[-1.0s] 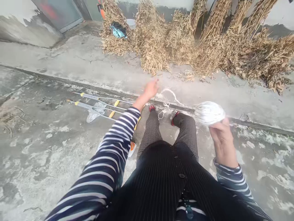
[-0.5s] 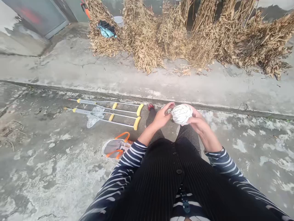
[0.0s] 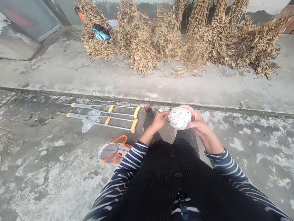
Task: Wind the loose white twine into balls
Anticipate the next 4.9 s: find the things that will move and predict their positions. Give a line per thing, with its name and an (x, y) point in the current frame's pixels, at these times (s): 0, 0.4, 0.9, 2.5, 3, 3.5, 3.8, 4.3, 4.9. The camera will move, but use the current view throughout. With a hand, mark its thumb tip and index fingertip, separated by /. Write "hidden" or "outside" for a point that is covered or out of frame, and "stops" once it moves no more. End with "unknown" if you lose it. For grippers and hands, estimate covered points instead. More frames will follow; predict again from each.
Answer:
ball of white twine: (180, 118) (190, 90) (193, 89) (183, 101) (179, 105) (179, 114) (186, 109) (221, 80) (192, 85)
left hand: (172, 116)/(172, 118) (174, 124)/(172, 128) (164, 115)/(164, 113) (170, 106)/(170, 110) (171, 111)/(170, 116) (171, 108)/(171, 111) (171, 109)/(171, 113) (169, 112)/(169, 115) (162, 99)/(162, 90)
right hand: (184, 126)/(180, 108) (187, 98)/(191, 87) (191, 97)/(194, 82) (185, 111)/(182, 90) (180, 111)/(177, 99) (186, 119)/(176, 103) (192, 115)/(181, 98) (225, 91)/(227, 60) (195, 95)/(189, 72)

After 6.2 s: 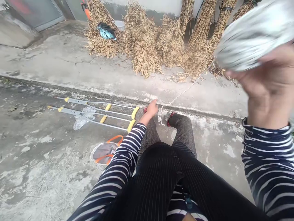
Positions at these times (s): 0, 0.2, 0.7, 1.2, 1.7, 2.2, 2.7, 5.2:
ball of white twine: (255, 36) (183, 88) (198, 79) (205, 75) (183, 91) (185, 90) (190, 83) (202, 103)
left hand: (162, 105)/(162, 102) (177, 91)/(177, 84) (177, 111)/(177, 112) unknown
right hand: (250, 59)/(256, 23) (187, 94)/(185, 75) (198, 87)/(201, 70) (203, 86)/(208, 66) (186, 97)/(184, 81) (187, 96)/(184, 81) (190, 88)/(193, 76) (202, 114)/(200, 92)

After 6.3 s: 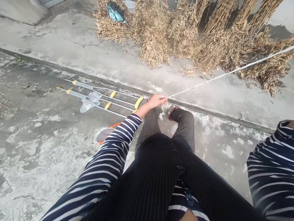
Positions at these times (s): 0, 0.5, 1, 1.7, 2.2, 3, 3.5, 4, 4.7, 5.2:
ball of white twine: hidden hidden (293, 42) (193, 91) (200, 93) (220, 81) (195, 91) (196, 89) (178, 110) (210, 82)
left hand: (169, 100)/(167, 103) outside (189, 39)/(191, 53) (183, 99)/(184, 100) (184, 99)/(183, 101) (166, 100)/(167, 93) (188, 102)/(186, 104) (179, 117)/(176, 121) (174, 102)/(174, 104) (173, 109)/(173, 112)

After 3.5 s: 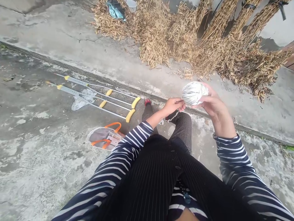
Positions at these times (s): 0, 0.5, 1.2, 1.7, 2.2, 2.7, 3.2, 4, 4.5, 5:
ball of white twine: (195, 93) (194, 92) (177, 112) (209, 86) (212, 86) (192, 96) (217, 76) (215, 72) (214, 69) (198, 80)
left hand: (186, 104)/(184, 106) (177, 119)/(174, 123) (172, 104)/(172, 106) (172, 110)/(172, 114) (169, 103)/(171, 96) (185, 103)/(182, 106) (176, 112)/(175, 115) (164, 114)/(164, 117) (181, 100)/(184, 91) (181, 108)/(181, 113)
right hand: (197, 100)/(197, 84) (188, 101)/(194, 89) (181, 119)/(179, 104) (209, 96)/(216, 78) (212, 97)/(219, 77) (194, 102)/(196, 87) (216, 84)/(221, 69) unknown

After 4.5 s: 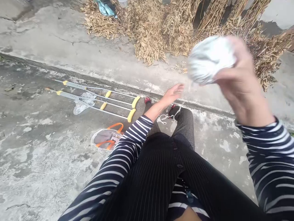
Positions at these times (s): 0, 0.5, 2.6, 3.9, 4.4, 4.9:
ball of white twine: (212, 60) (196, 74) hidden hidden hidden hidden
left hand: (181, 96)/(183, 87) (181, 104)/(181, 109) (171, 103)/(170, 105) (172, 109)/(172, 113) (201, 32)/(207, 42) (198, 34)/(204, 44)
right hand: (199, 78)/(211, 54) (193, 82)/(199, 65) unknown

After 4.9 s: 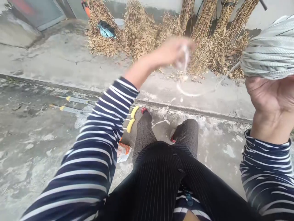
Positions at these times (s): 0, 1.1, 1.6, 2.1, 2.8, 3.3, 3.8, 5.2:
ball of white twine: hidden (227, 67) (254, 36) (181, 93) (186, 95) (170, 118) (172, 118) (182, 107)
left hand: (181, 50)/(188, 56) (175, 111)/(176, 116) (162, 120)/(164, 121) (184, 98)/(184, 96) (170, 122)/(168, 125) (163, 107)/(163, 110) (170, 110)/(170, 113) (162, 126)/(161, 130)

